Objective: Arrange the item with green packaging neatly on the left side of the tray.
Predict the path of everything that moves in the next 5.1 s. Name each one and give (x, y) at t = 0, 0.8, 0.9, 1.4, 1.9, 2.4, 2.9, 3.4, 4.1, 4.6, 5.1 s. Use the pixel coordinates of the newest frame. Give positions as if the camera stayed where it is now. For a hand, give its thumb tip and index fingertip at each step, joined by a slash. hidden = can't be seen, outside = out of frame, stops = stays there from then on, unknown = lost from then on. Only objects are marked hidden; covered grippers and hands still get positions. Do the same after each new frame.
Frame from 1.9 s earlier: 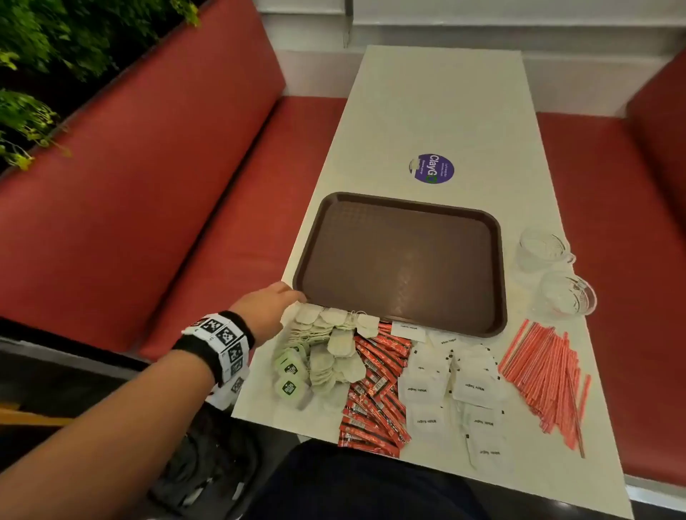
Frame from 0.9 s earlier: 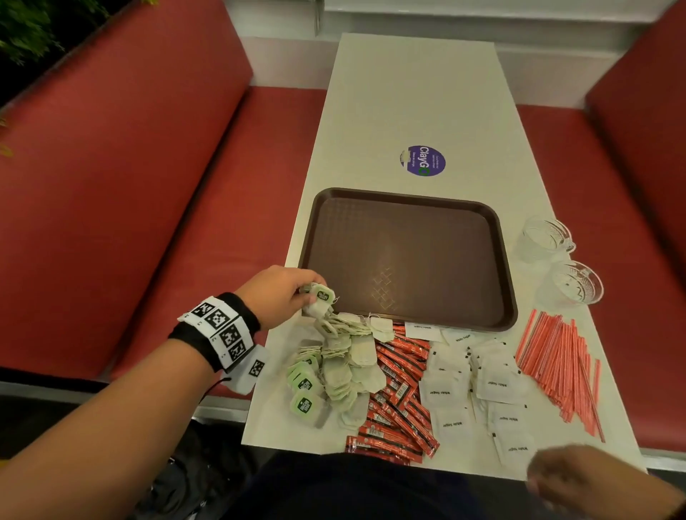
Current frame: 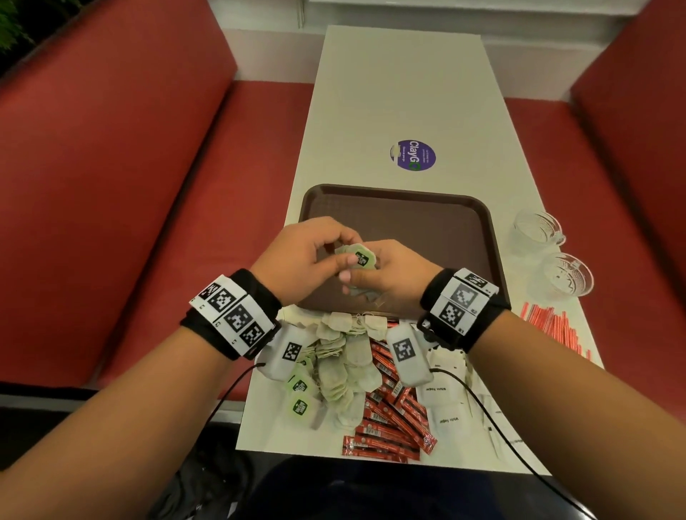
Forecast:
small stack of green tea bags: (359, 261) (384, 224) (385, 224) (377, 214) (378, 209) (380, 198) (385, 201) (380, 209) (375, 202) (376, 198) (382, 207)
green-tagged tea bag: hidden (336, 198) (325, 185) (319, 194) (320, 200) (320, 202) (321, 203) hidden hidden hidden hidden
green-tagged tea bag: hidden hidden hidden hidden hidden (363, 197) (329, 181) (319, 206) (324, 203) hidden hidden
green-tagged tea bag: hidden hidden hidden hidden hidden hidden hidden hidden hidden (355, 197) (315, 210)
left hand: (355, 257)/(360, 248) (334, 201)/(330, 195) (325, 192)/(317, 181) (317, 197)/(312, 195) (322, 207)/(305, 203) (359, 190)/(356, 190) (325, 177)/(324, 173) (318, 197)/(309, 191) (352, 167)/(343, 179) (353, 188)/(352, 186) (316, 205)/(312, 202)
right hand: (342, 277)/(344, 277) (371, 234)/(367, 228) (377, 238)/(368, 228) (366, 222)/(365, 227) (368, 219)/(366, 220) (362, 208)/(362, 209) (372, 211)/(370, 206) (370, 205)/(364, 214) (363, 204)/(366, 207) (358, 199)/(358, 204) (376, 208)/(368, 211)

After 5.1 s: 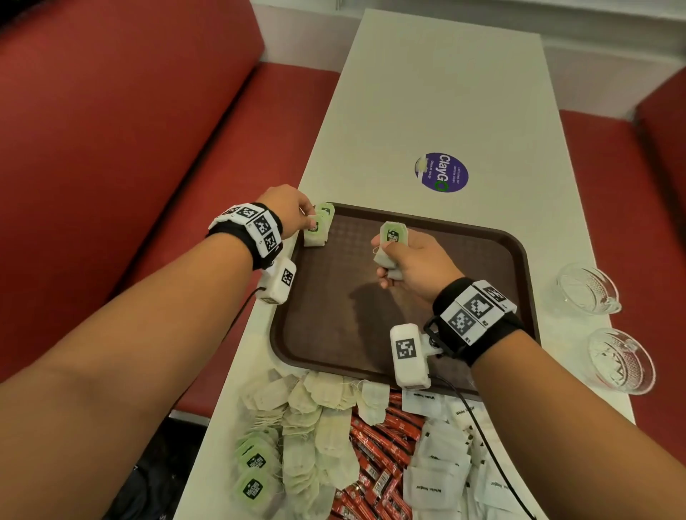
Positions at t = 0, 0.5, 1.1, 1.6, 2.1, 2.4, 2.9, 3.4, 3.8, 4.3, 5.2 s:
small stack of green tea bags: (392, 244) (392, 241) (388, 240) (386, 243) (391, 257) (380, 266) (353, 274) (338, 257) (351, 246) (365, 244) (361, 257)
green-tagged tea bag: hidden hidden hidden (358, 231) (313, 242) (315, 242) (317, 249) (300, 252) (300, 252) (300, 252) hidden
green-tagged tea bag: hidden hidden hidden hidden hidden hidden hidden hidden (333, 247) (323, 219) (314, 255)
left hand: (317, 224)/(312, 221) (327, 219)/(310, 217) (363, 194)/(357, 204) (353, 219)/(355, 218) (314, 236)/(311, 229) (316, 234)/(312, 227) (332, 235)/(313, 230) (340, 225)/(339, 237) (333, 229)/(331, 228) (317, 205)/(317, 208) (329, 249)/(305, 234)
right hand: (385, 244)/(374, 247) (380, 242)/(377, 246) (373, 239)/(374, 241) (360, 242)/(361, 248) (387, 259)/(377, 255) (370, 259)/(366, 263) (343, 265)/(344, 268) (324, 250)/(329, 255) (326, 251)/(329, 248) (363, 246)/(353, 251) (364, 261)/(352, 262)

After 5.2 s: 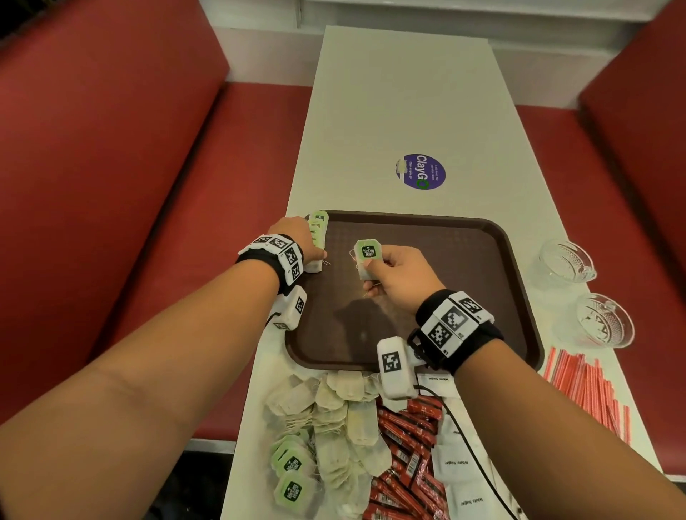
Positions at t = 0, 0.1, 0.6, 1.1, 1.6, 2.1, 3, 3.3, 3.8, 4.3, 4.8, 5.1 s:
small stack of green tea bags: (367, 256) (366, 256) (356, 247) (320, 239) (313, 265) (313, 265) (311, 263) (311, 263) (311, 263) (311, 263) hidden hidden
small stack of green tea bags: hidden hidden hidden hidden (354, 385) (348, 387) (347, 363) (348, 350) (356, 326) (355, 297) (372, 287) (375, 286)
green-tagged tea bag: hidden hidden hidden hidden hidden hidden hidden hidden (322, 297) (331, 294) (311, 269) (309, 274)
left hand: (328, 254)/(303, 243) (328, 253)/(303, 243) (351, 241)/(348, 239) (311, 234)/(311, 229) (316, 245)/(304, 240) (342, 264)/(331, 259) (341, 367)/(336, 351) (331, 345)/(330, 345) (314, 300)/(313, 313) (328, 289)/(331, 290) (310, 261)/(302, 259) (318, 257)/(296, 251)
right hand: (367, 260)/(356, 263) (367, 260)/(355, 262) (349, 248)/(345, 253) (359, 272)/(357, 269) (357, 370)/(352, 342) (357, 407)/(347, 377) (343, 351)/(349, 356) (332, 356)/(338, 330) (346, 325)/(345, 322) (332, 301)/(337, 305) (354, 273)/(362, 285) (360, 272)/(368, 284)

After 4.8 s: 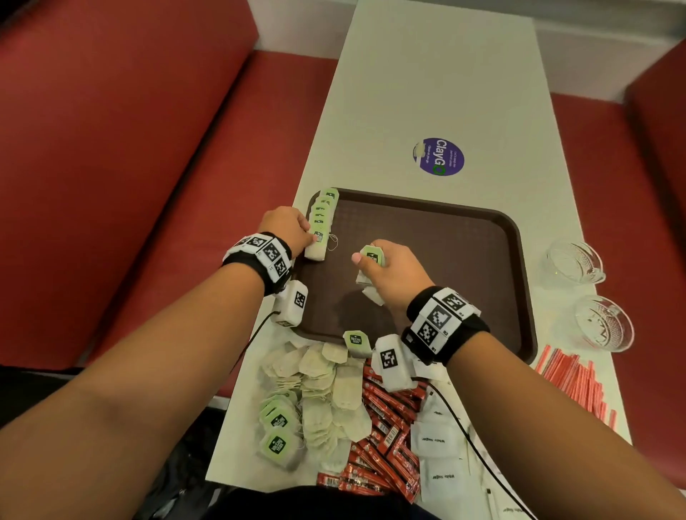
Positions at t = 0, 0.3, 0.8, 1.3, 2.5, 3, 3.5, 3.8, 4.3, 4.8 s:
small stack of green tea bags: (371, 267) (374, 266) (369, 266) (374, 261) (369, 263) (374, 263) (380, 263) (384, 266) (373, 273) (359, 279)
green-tagged tea bag: (316, 244) (315, 249) (317, 255) (318, 260) hidden hidden hidden hidden hidden hidden
green-tagged tea bag: hidden hidden hidden (356, 248) (316, 262) (313, 265) (313, 265) hidden hidden hidden
green-tagged tea bag: hidden hidden hidden hidden hidden (360, 255) (327, 241) (313, 272) (315, 274) (315, 282)
left hand: (316, 236)/(308, 233) (324, 234)/(304, 226) (336, 243)/(307, 231) (357, 238)/(354, 240) (333, 250)/(312, 236) (356, 244)/(355, 245) (320, 229)/(322, 230) (313, 258)/(313, 255) (330, 258)/(314, 242) (362, 258)/(360, 254)
right hand: (355, 251)/(362, 264) (361, 251)/(368, 263) (348, 259)/(364, 267) (339, 259)/(354, 260) (363, 258)/(363, 254) (350, 253)/(357, 258) (368, 267)/(362, 257) (371, 275)/(366, 259) (371, 275)/(369, 258) (354, 267)/(367, 245)

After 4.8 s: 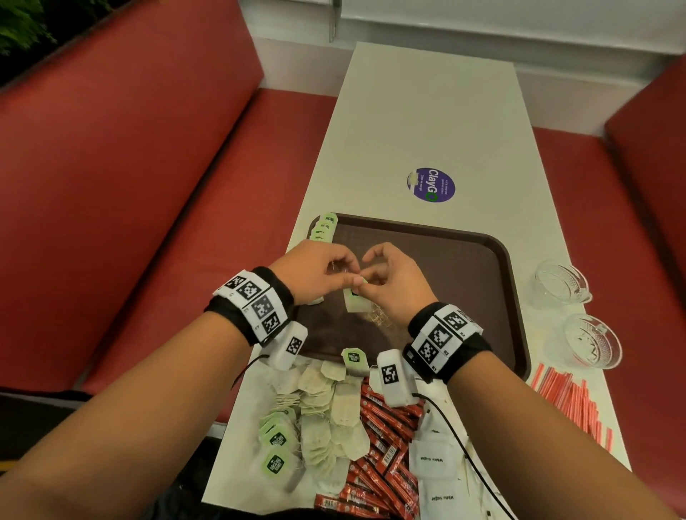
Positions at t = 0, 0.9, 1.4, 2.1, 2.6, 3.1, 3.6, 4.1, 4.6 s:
small stack of green tea bags: (357, 297) (312, 292) (312, 299) (309, 302) (307, 305) hidden hidden hidden hidden
green-tagged tea bag: (356, 360) (356, 360) (358, 352) (358, 315) (321, 290) (309, 301) (312, 307) (307, 310) (307, 310)
green-tagged tea bag: hidden hidden hidden hidden (333, 370) (333, 370) (333, 370) (333, 370) (343, 330)
green-tagged tea bag: hidden hidden (381, 380) (381, 380) (381, 380) (383, 385) (390, 383) (392, 361) (376, 325)
left hand: (360, 278)/(357, 273) (316, 283)/(312, 277) (323, 276)/(301, 271) (357, 291)/(354, 287) (312, 276)/(314, 278) (306, 281)/(308, 283) (318, 308)/(316, 293) (330, 378)/(333, 367) (339, 324)/(340, 323)
right hand: (352, 286)/(364, 265) (338, 350)/(349, 326) (357, 345)/(362, 345) (355, 302)/(360, 308) (370, 359)/(375, 357) (381, 406)/(367, 367) (387, 400)/(373, 373) (389, 354)/(390, 359) (365, 325)/(378, 325)

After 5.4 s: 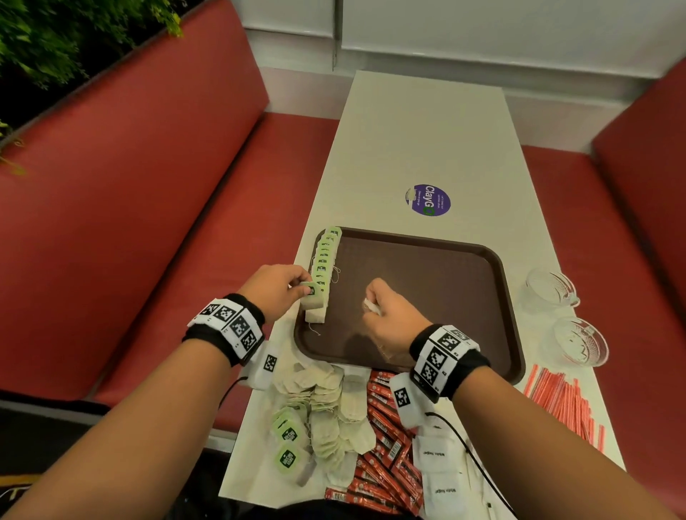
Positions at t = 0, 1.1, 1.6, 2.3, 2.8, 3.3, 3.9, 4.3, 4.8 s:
green-tagged tea bag: (312, 295) (317, 314) (316, 320) hidden hidden hidden hidden hidden hidden
green-tagged tea bag: (371, 307) (367, 308) (353, 305) (315, 321) (318, 331) stops
small stack of green tea bags: hidden hidden hidden (354, 402) (351, 399) (360, 370) (373, 345) (376, 329) (362, 318)
green-tagged tea bag: hidden hidden hidden hidden hidden hidden (351, 342) (342, 324) (339, 310)
left hand: (308, 287)/(310, 287) (321, 324)/(319, 307) (352, 294)/(351, 295) (314, 304)/(315, 295) (328, 327)/(325, 315) (353, 384)/(346, 364) (351, 346)/(345, 335) (338, 321)/(338, 321) (335, 308)/(334, 306)
right hand: (367, 314)/(371, 308) (362, 307)/(363, 310) (346, 314)/(354, 315) (347, 396)/(349, 379) (354, 407)/(346, 392) (358, 368)/(365, 379) (356, 356)/(360, 337) (364, 322)/(358, 327) (337, 320)/(343, 323)

